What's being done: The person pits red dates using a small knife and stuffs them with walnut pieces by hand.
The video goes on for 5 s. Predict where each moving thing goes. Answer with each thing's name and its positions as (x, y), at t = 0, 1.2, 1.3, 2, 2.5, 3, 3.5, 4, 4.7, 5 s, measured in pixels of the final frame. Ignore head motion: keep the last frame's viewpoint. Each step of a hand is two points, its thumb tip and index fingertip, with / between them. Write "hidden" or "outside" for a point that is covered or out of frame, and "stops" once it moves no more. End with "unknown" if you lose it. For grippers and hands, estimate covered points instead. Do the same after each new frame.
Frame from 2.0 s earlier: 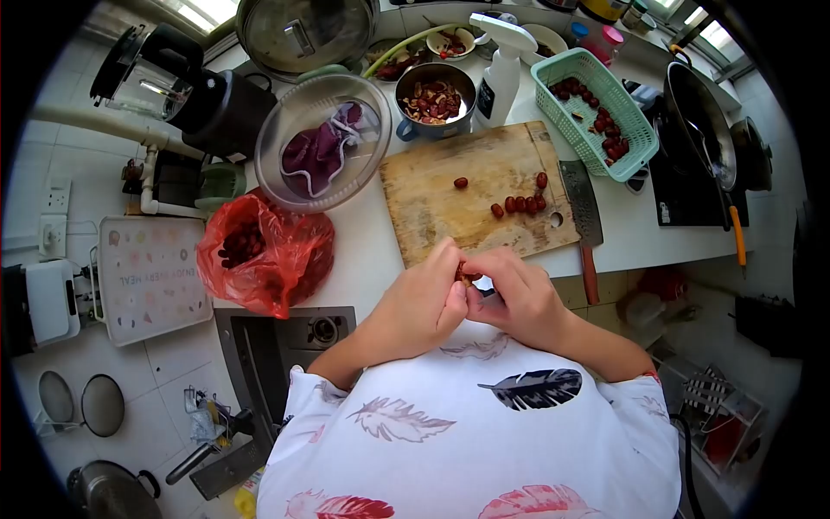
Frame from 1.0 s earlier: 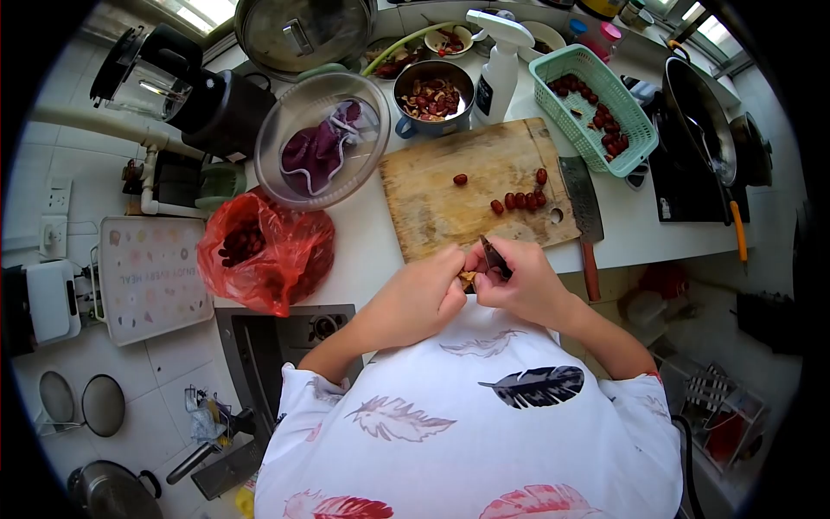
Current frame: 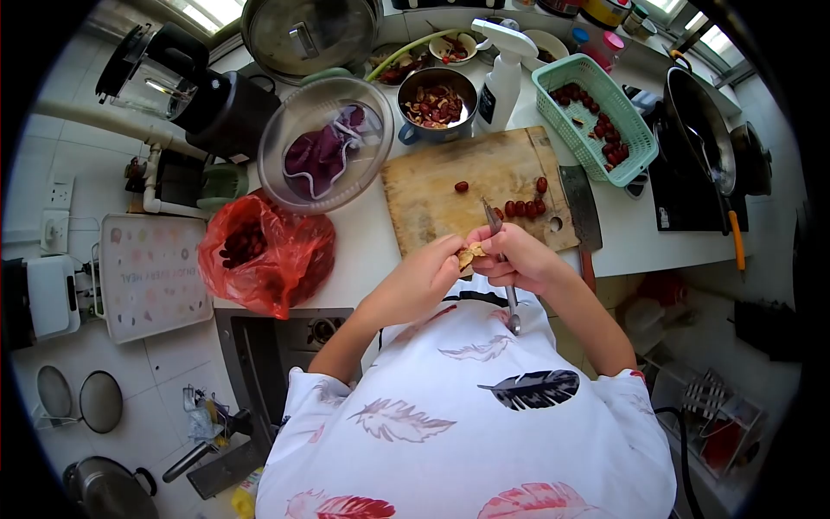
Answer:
small metal knife: (503, 269) (606, 111) (580, 122) (477, 210) (510, 223) (546, 205) (527, 203) (522, 213) (447, 200) (455, 202)
red date: (462, 187) (462, 187) (462, 187) (449, 206) (456, 214) hidden hidden hidden hidden hidden
small piece of red date: hidden hidden hidden hidden hidden hidden hidden (604, 116) (443, 96) hidden
left hand: (453, 261)/(466, 258) (444, 263)/(445, 249) (447, 276)/(446, 262) (445, 215)/(452, 205) (450, 223)/(457, 199) (542, 221)/(541, 231) (530, 226)/(517, 232) (525, 234)/(511, 240) (461, 211)/(461, 222) (469, 214)/(468, 226)
right hand: (478, 247)/(476, 250) (583, 106)/(601, 100) (563, 123)/(576, 118) (452, 216)/(452, 195) (476, 222)/(471, 208) (535, 167)/(522, 174) (593, 116)/(599, 114) (605, 121)/(606, 118) (451, 99)/(445, 95) (489, 152)/(481, 126)

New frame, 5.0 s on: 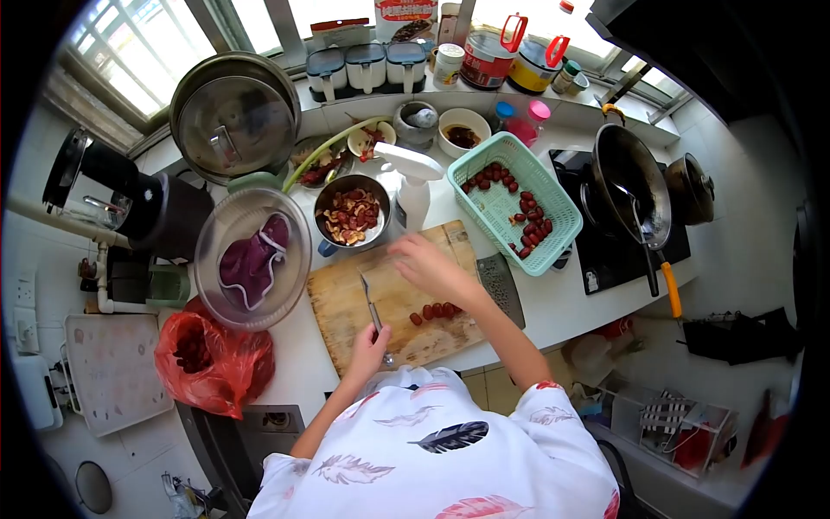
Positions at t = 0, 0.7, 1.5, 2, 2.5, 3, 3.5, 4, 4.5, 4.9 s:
small metal knife: (375, 315) (405, 315) (380, 317) (385, 315) (388, 318) (366, 314) (357, 313) (420, 332) (418, 366) (408, 376)
red date: hidden hidden hidden hidden hidden hidden hidden (364, 358) (382, 376) (392, 389)
small piece of red date: hidden hidden hidden hidden (516, 242) (463, 240) hidden hidden hidden hidden
left hand: (388, 326)/(389, 336) (417, 330)/(413, 339) (393, 326)/(396, 332) (398, 326)/(402, 333) (400, 331)/(403, 335) (380, 325)/(385, 329) (371, 329)/(375, 329) (372, 377)/(362, 347) (381, 399)/(377, 375) (384, 410)/(381, 390)
right hand: (399, 275)/(392, 246) (480, 291)/(491, 261) (488, 283)/(495, 260) (522, 239)/(522, 238) (512, 247)/(518, 244) (466, 238)/(454, 237) (363, 306)/(364, 278) (395, 349)/(397, 338) (388, 394)/(390, 375) (396, 406)/(394, 388)

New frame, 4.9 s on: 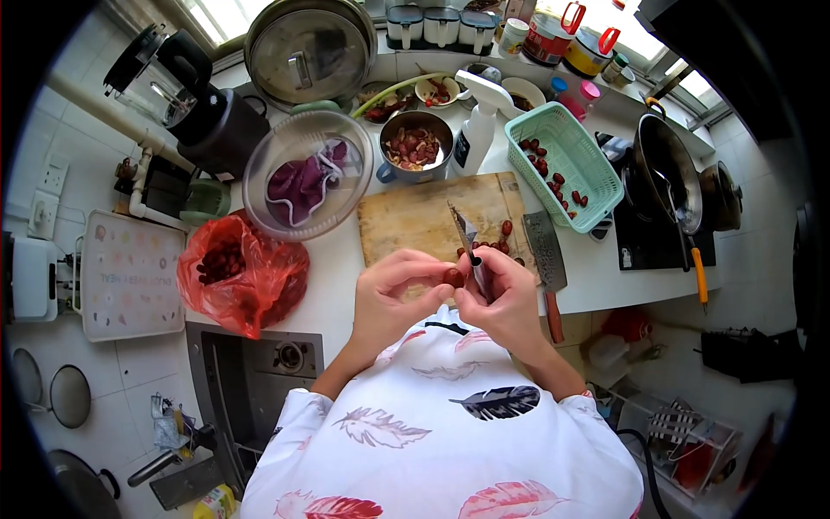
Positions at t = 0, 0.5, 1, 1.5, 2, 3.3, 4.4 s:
small metal knife: (475, 259) (478, 270) (465, 274) (462, 275) (463, 277) (451, 293) (435, 264)
red date: (454, 278) (449, 288) (451, 294) (454, 290) (448, 295) hidden (424, 304)
left hand: (446, 293)/(449, 266) (437, 309)/(440, 276) (438, 308)/(438, 292) (444, 301)/(443, 289) (440, 304)/(439, 290) (441, 307)/(439, 298) (422, 313)/(423, 313)
right hand: (457, 294)/(457, 273) (454, 301)/(452, 286) (456, 310)/(463, 290) (458, 303)/(464, 286) (457, 305)/(468, 293) (448, 311)/(461, 299) (430, 278)/(438, 268)

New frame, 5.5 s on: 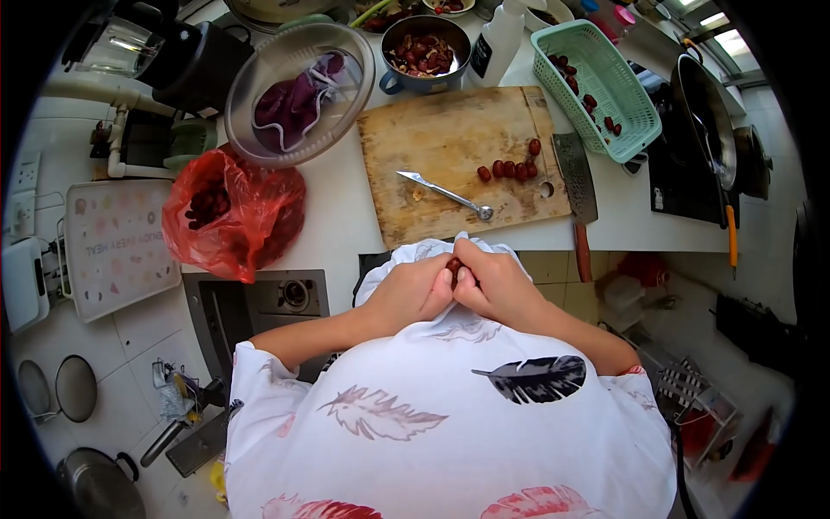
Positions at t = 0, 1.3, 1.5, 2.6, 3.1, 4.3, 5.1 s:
small metal knife: (445, 193) (445, 193) (445, 193) (445, 193) (445, 193) (458, 187) (486, 244)
red date: (455, 266) (459, 272) (458, 268) (456, 239) (426, 188) (431, 171) (414, 206)
left hand: (450, 275)/(455, 271) (452, 284)/(446, 275) (454, 288)/(447, 280) (429, 233)/(452, 235) (427, 189)/(442, 178) (433, 182)/(430, 162) (406, 222)/(410, 177)
right hand: (460, 279)/(465, 272) (460, 284)/(469, 272) (457, 285)/(464, 278) (478, 237)/(461, 249) (492, 196)/(473, 208) (454, 157)/(443, 174) (495, 247)/(492, 236)

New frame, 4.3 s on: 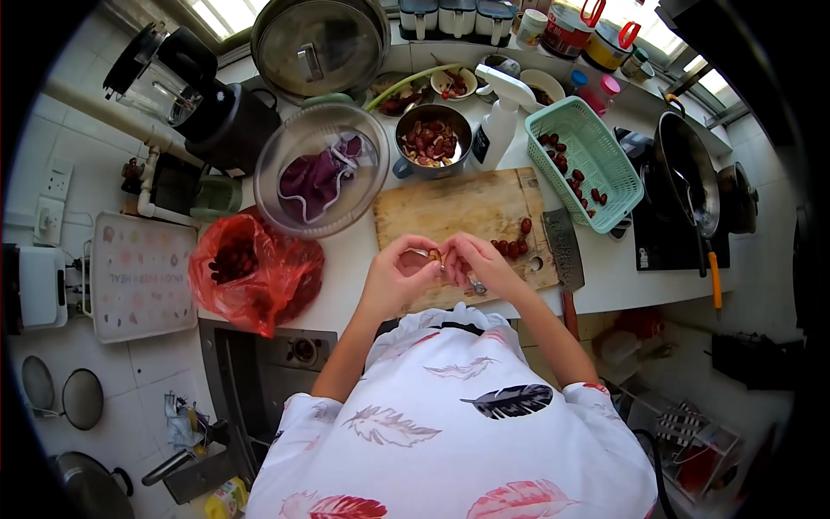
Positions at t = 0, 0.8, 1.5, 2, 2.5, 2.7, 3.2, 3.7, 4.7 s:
small metal knife: (456, 270) (473, 321) (491, 326) (494, 321) (476, 317) (474, 313) (479, 321) (524, 308) (466, 320)
red date: (434, 257) (422, 295) (438, 313) (445, 313) (450, 305) (454, 300) (460, 294) (447, 288) (459, 308)
left hand: (436, 267)/(434, 249) (416, 306)/(420, 274) (435, 328)/(433, 301) (438, 326)/(444, 304) (438, 305)/(452, 294) (441, 299)/(455, 293) (446, 289)/(463, 285) (442, 291)/(449, 273) (461, 326)/(463, 303)
right hand: (454, 245)/(445, 259) (480, 323)/(478, 315) (488, 325)/(501, 326) (485, 321)/(495, 320) (478, 314)/(477, 327) (480, 308)/(480, 337) (482, 307)/(477, 337) (495, 314)/(498, 291) (465, 326)/(470, 311)

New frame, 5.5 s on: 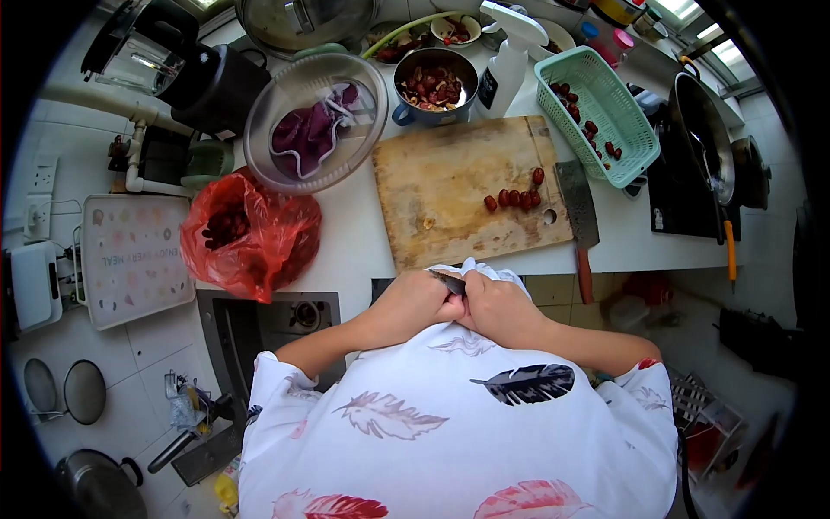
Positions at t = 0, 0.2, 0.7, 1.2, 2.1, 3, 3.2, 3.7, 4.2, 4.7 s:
small metal knife: (454, 284) (453, 283) (473, 268) (498, 238) (503, 214) (524, 225) (519, 223) (535, 233) (536, 249) (520, 250)
red date: (490, 202) (490, 202) (490, 202) (490, 202) hidden (473, 216) (476, 225) (485, 235) (487, 244) (478, 241)
left hand: (458, 305)/(447, 300) (452, 305)/(442, 302) (442, 284)/(434, 292) (465, 241)/(454, 263) (423, 158)/(435, 147) (468, 230)/(474, 198) (467, 239)/(475, 212) (471, 253)/(479, 219) (473, 260)/(478, 232) (477, 264)/(480, 226)
right hand: (453, 311)/(472, 291) (458, 308)/(475, 293) (465, 281)/(467, 287) (480, 237)/(481, 256) (491, 215)/(497, 204) (488, 231)/(497, 213) (486, 243)/(495, 221) (495, 238)/(489, 223) (489, 268)/(488, 241) (482, 259)/(481, 263)

